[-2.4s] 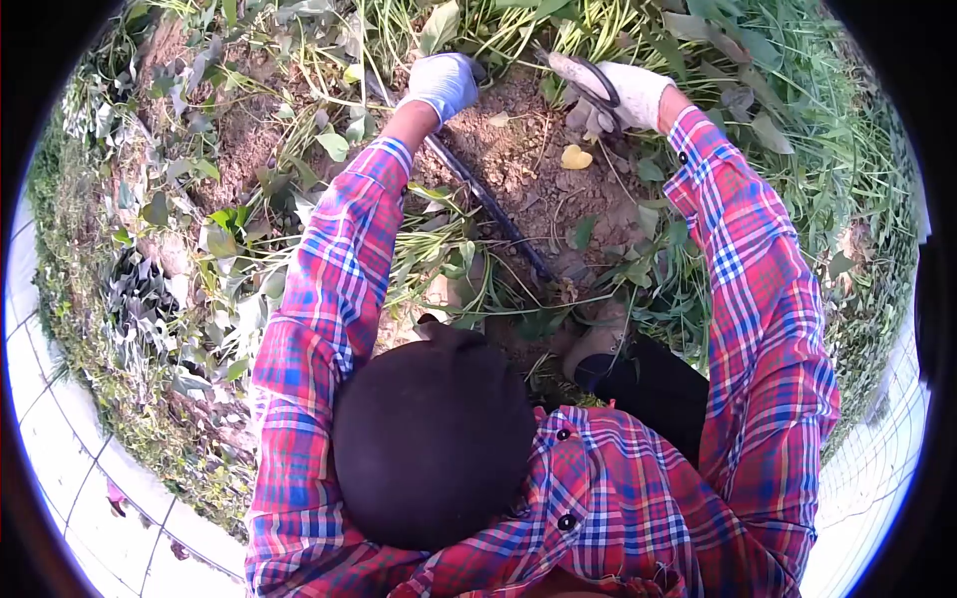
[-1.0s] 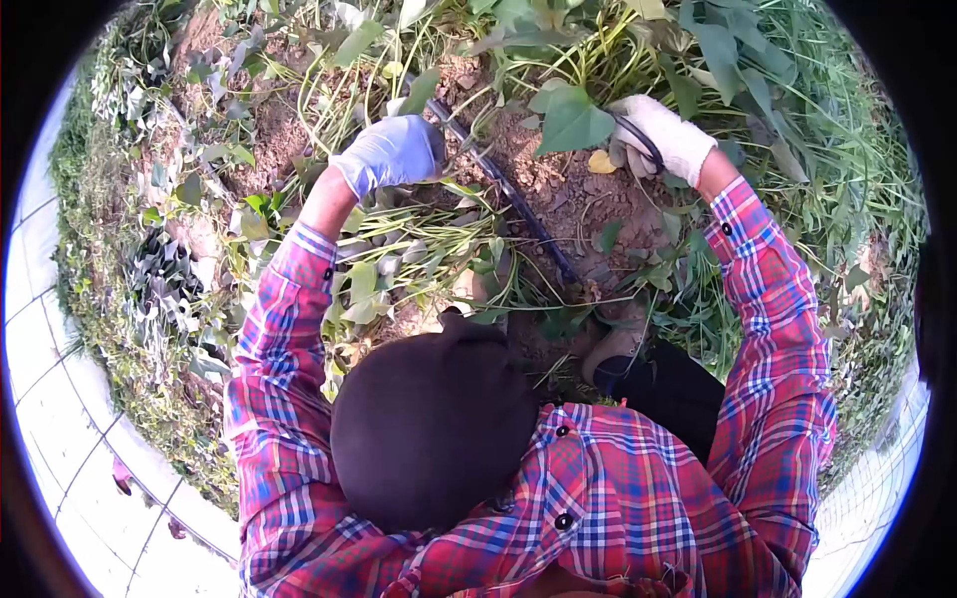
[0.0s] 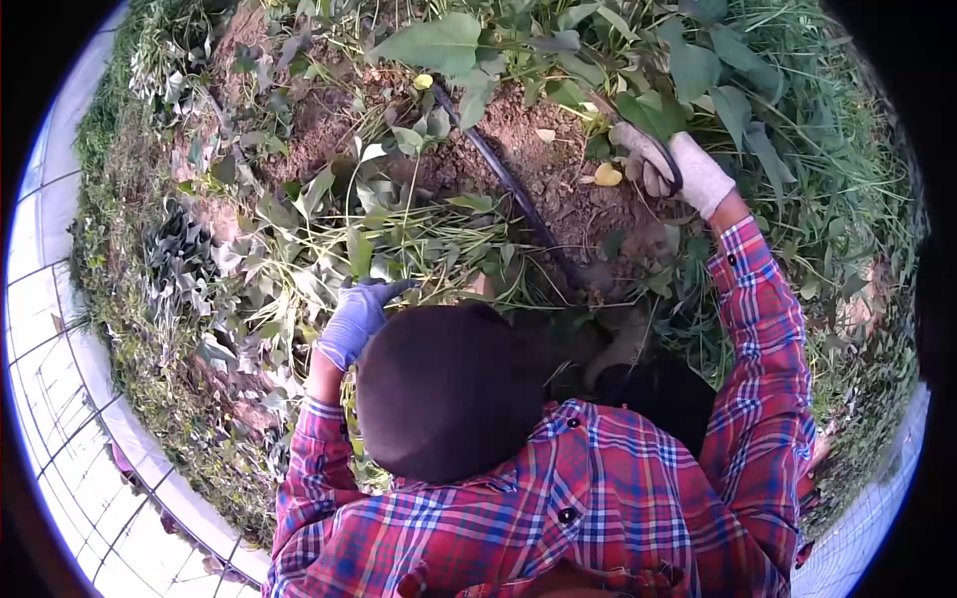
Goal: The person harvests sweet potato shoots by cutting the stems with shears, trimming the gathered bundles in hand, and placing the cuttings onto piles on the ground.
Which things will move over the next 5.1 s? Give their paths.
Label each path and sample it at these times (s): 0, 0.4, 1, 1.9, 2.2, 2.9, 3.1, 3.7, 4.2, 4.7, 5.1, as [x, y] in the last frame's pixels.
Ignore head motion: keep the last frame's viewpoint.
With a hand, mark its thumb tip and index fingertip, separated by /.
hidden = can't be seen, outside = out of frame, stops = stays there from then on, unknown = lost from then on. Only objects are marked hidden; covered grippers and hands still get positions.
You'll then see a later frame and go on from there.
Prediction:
black-handled metal shears: [636, 138] [659, 109] [540, 82] [525, 13] [520, 22] [615, 55] [647, 91] [612, 246] [542, 132] [550, 99] [535, 103]
leafy sweet potato shoot: hidden hidden [418, 85] [406, 4] [404, 7] [174, 75] [227, 130] [394, 182] [403, 180] [428, 180] [428, 180]
left hand: [407, 314]/[409, 279] [537, 91]/[550, 99] [406, 40]/[410, 49] [446, 4]/[441, 0] [448, 5]/[442, 1] [150, 122]/[152, 106] [199, 214]/[186, 192] [402, 265]/[403, 255] [398, 273]/[402, 248] [483, 46]/[485, 45] [484, 60]/[481, 52]
right hand: [633, 136]/[619, 136] [668, 78]/[638, 91] [550, 61]/[530, 98] outside/[511, 30] [506, 9]/[512, 34] [616, 44]/[598, 57] [661, 87]/[630, 95] [608, 255]/[600, 248] [525, 118]/[522, 133] [542, 73]/[532, 90] [527, 77]/[515, 99]

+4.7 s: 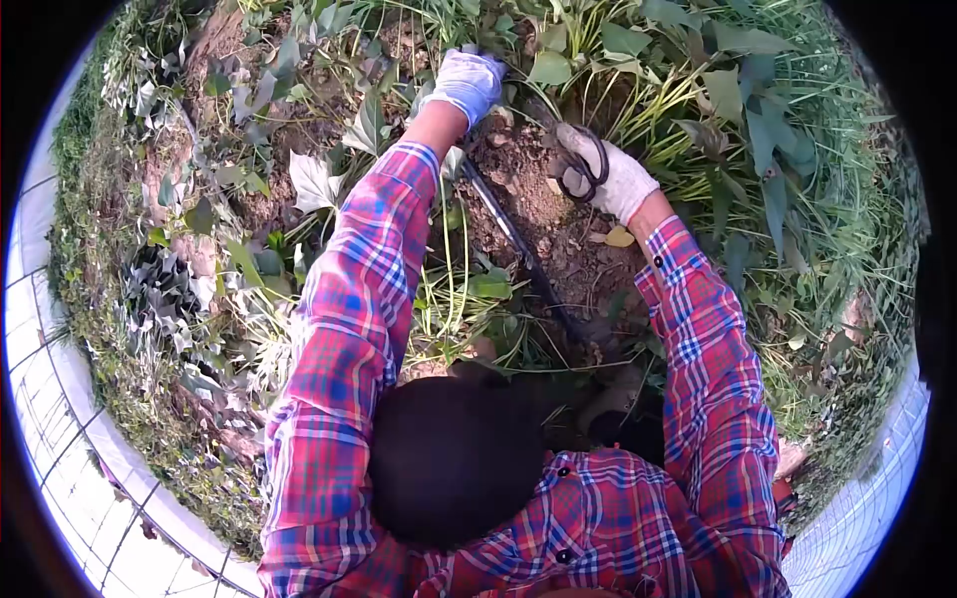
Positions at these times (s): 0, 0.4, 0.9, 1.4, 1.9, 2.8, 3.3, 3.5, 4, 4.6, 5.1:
black-handled metal shears: [571, 155] [554, 157] [550, 160] [659, 248] [745, 426] [757, 461] [757, 459] [755, 454] [750, 455] [746, 463] [743, 466]
leafy sweet potato shoot: [476, 39] [477, 44] [477, 50] [461, 83] [403, 163] [347, 263] hidden hidden hidden hidden hidden
bundle of sweet potato shoots: hidden hidden hidden [390, 292] [390, 292] [390, 292] [360, 216] [365, 207] [366, 245] [364, 279] [350, 288]
left hand: [494, 76]/[495, 73] [495, 93]/[490, 83] [486, 93]/[482, 90] [460, 78]/[463, 53] [173, 272]/[160, 241] [416, 326]/[424, 311] [416, 275]/[420, 252] [419, 273]/[416, 252] [415, 338]/[427, 313] [437, 356]/[425, 323] [362, 315]/[353, 303]
right hand: [567, 126]/[551, 140] [549, 128]/[530, 148] [540, 139]/[529, 161] [661, 237]/[633, 253] [749, 432]/[729, 407] [761, 468]/[749, 449] [759, 465]/[751, 441] [756, 462]/[753, 438] [750, 467]/[751, 445] [750, 469]/[745, 455] [732, 492]/[744, 441]

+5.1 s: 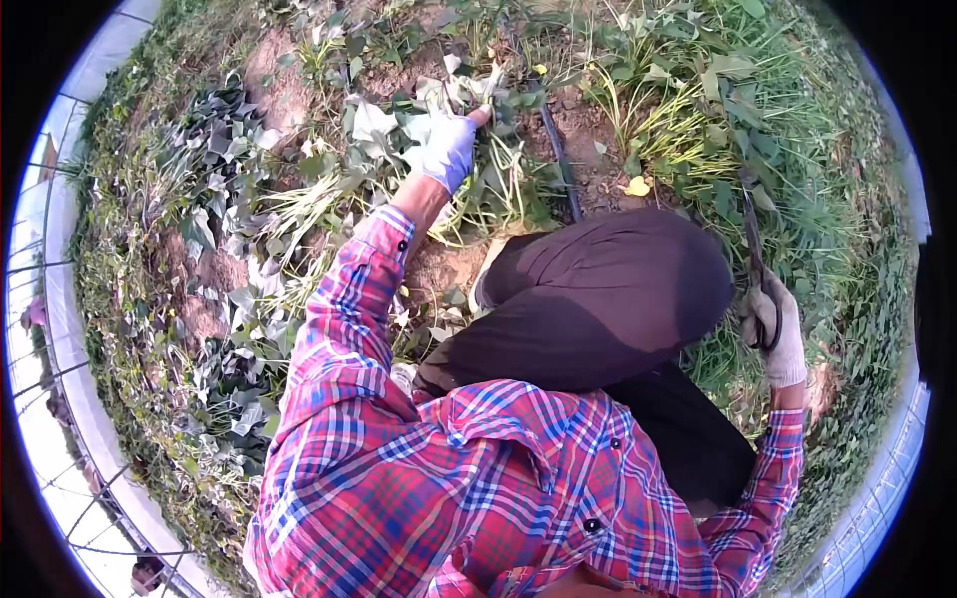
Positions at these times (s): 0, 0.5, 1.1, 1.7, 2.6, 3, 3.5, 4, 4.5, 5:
black-handled metal shears: [757, 275] [555, 131] [577, 143] [684, 224] [701, 230] [719, 235] [792, 137] [819, 170] [852, 216] [840, 200]
bundle of sweet potato shoots: [441, 138] [457, 115] [467, 132] [474, 136] [464, 131] [480, 89] [699, 108] [764, 150] [761, 157] [735, 142]
left hand: [487, 104]/[479, 102] [524, 100]/[513, 91] [551, 199]/[541, 146] [543, 177]/[540, 153] [529, 174]/[534, 135] [491, 81]/[485, 57] [735, 159]/[731, 96] [774, 246]/[796, 157] [760, 209]/[767, 138] [738, 192]/[745, 134]
right hand: [756, 289]/[751, 266] [552, 160]/[568, 142] [560, 140]/[565, 138] [668, 231]/[668, 235] [693, 242]/[692, 238] [712, 240]/[708, 236] [773, 133]/[784, 106] [803, 166]/[817, 141] [847, 202]/[837, 174] [827, 180]/[823, 160]

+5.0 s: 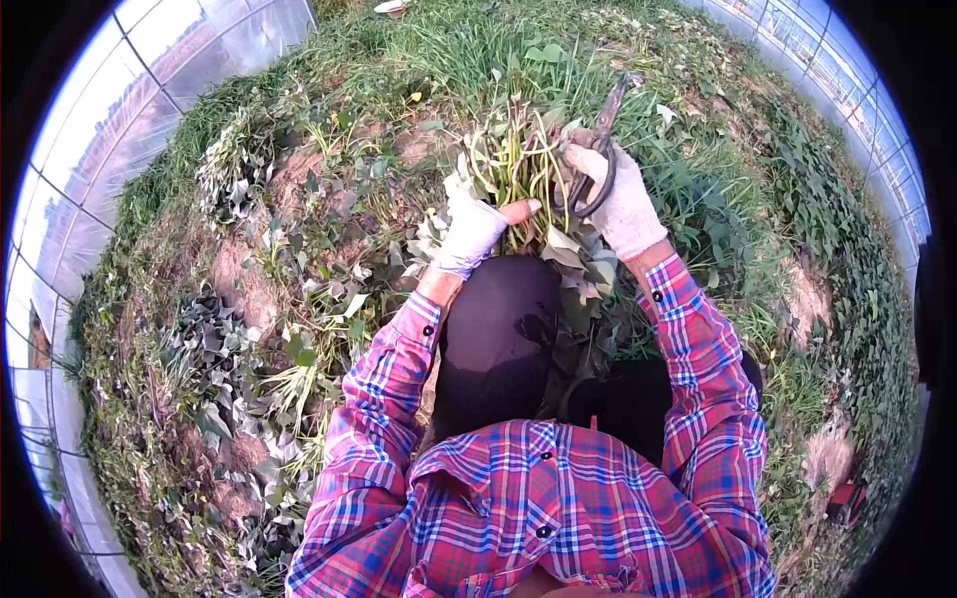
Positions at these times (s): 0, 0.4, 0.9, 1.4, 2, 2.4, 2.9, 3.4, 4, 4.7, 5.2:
black-handled metal shears: [601, 149] [579, 149] [603, 158] [645, 173] [738, 224] [724, 219] [699, 195] [704, 211] [707, 248] [636, 265] [608, 312]
bundle of sweet potato shoots: [517, 182] [514, 183] [527, 183] [485, 192] [333, 209] [220, 250] [284, 290] [268, 193] hidden hidden hidden
sweet potato shoot with pale leaves: hidden hidden hidden [600, 209] [655, 286] [657, 285] [652, 259] [662, 293] [529, 164] [488, 159] [467, 161]
left hand: [535, 209]/[523, 172] [539, 211]/[518, 176] [529, 203]/[516, 174] [528, 192]/[510, 167] [325, 162]/[306, 147] [273, 246]/[270, 231] [307, 321]/[292, 296] [294, 253]/[297, 245] [561, 193]/[563, 183] [497, 204]/[498, 199] [489, 202]/[491, 195]
right hand: [576, 150]/[578, 139] [560, 153]/[560, 142] [588, 152]/[585, 148] [627, 177]/[624, 167] [731, 213]/[722, 214] [715, 214]/[708, 211] [689, 197]/[687, 190] [693, 214]/[682, 207] [697, 244]/[686, 251] [626, 256]/[627, 267] [600, 300]/[600, 312]

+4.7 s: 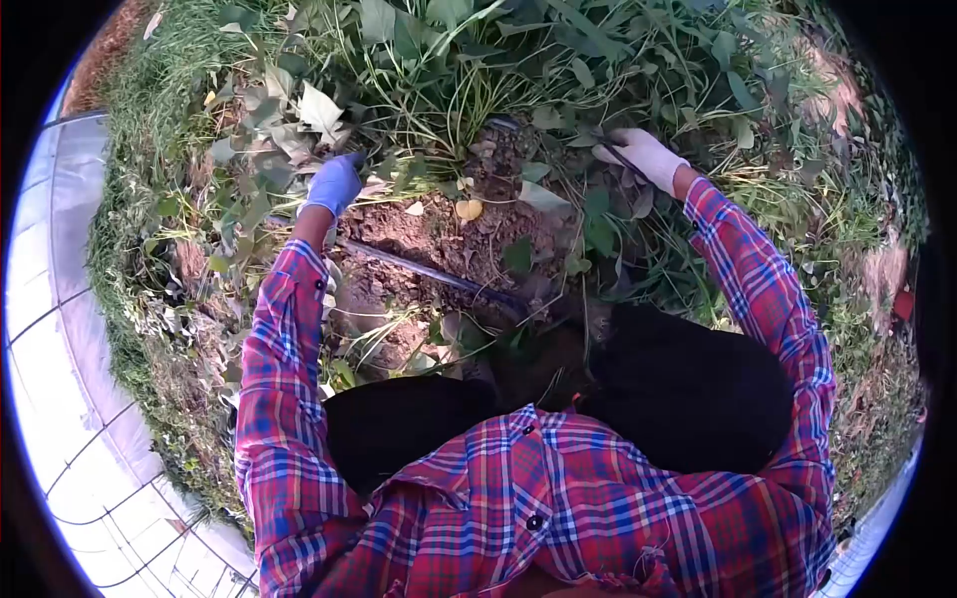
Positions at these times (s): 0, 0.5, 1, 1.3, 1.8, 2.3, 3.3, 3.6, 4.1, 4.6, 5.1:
black-handled metal shears: [616, 154] [598, 265] [495, 191] [514, 193] [545, 198] [541, 179] [507, 178] [508, 198] [517, 196] [524, 196] [527, 196]
sweet potato shoot with pale leaves: [314, 127] [282, 177] hidden hidden hidden hidden hidden hidden hidden hidden hidden
bunch of sweet potato stems: [434, 135] [434, 135] [434, 135] [389, 146] [379, 192] [369, 161] [380, 191] [377, 202] [391, 212] [365, 211] [408, 227]
left hand: [368, 170]/[367, 158] [350, 196]/[348, 179] [452, 174]/[451, 148] [425, 177]/[419, 160] [450, 223]/[461, 206] [419, 154]/[419, 147] [411, 158]/[406, 149] [410, 165]/[393, 160] [389, 187]/[369, 185] [325, 205]/[312, 206] [398, 213]/[390, 205]
right hand: [594, 151]/[602, 156] [579, 260]/[586, 262] [491, 204]/[515, 201] [494, 216]/[511, 210] [534, 198]/[527, 205] [510, 174]/[500, 185] [481, 174]/[495, 202] [487, 185]/[502, 222] [496, 180]/[509, 219] [517, 202]/[524, 220] [507, 196]/[528, 226]

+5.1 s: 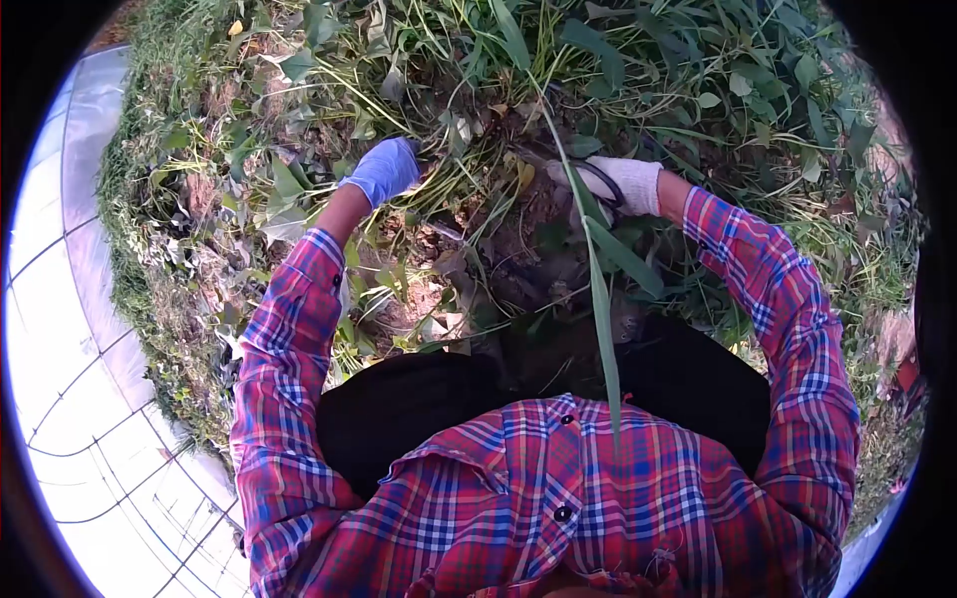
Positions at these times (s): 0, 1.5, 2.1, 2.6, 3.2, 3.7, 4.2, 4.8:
black-handled metal shears: [574, 173] [535, 174] [530, 169] [531, 178] [527, 171] [523, 189] [525, 195] [510, 189]
bunch of sweet potato stems: [434, 182] [447, 189] [378, 208] [434, 191] [430, 197] [373, 203] [404, 214] [443, 203]
left hand: [426, 166]/[417, 155] [469, 146]/[460, 136] [364, 150]/[373, 148] [462, 132]/[454, 115] [470, 139]/[471, 126] [372, 140]/[372, 148] [411, 165]/[408, 154] [458, 167]/[451, 158]
right hand: [553, 171]/[568, 206] [527, 138]/[519, 182] [518, 146]/[522, 193] [516, 154]/[520, 196] [512, 149]/[517, 193] [505, 177]/[519, 206] [499, 184]/[524, 219] [489, 175]/[508, 208]

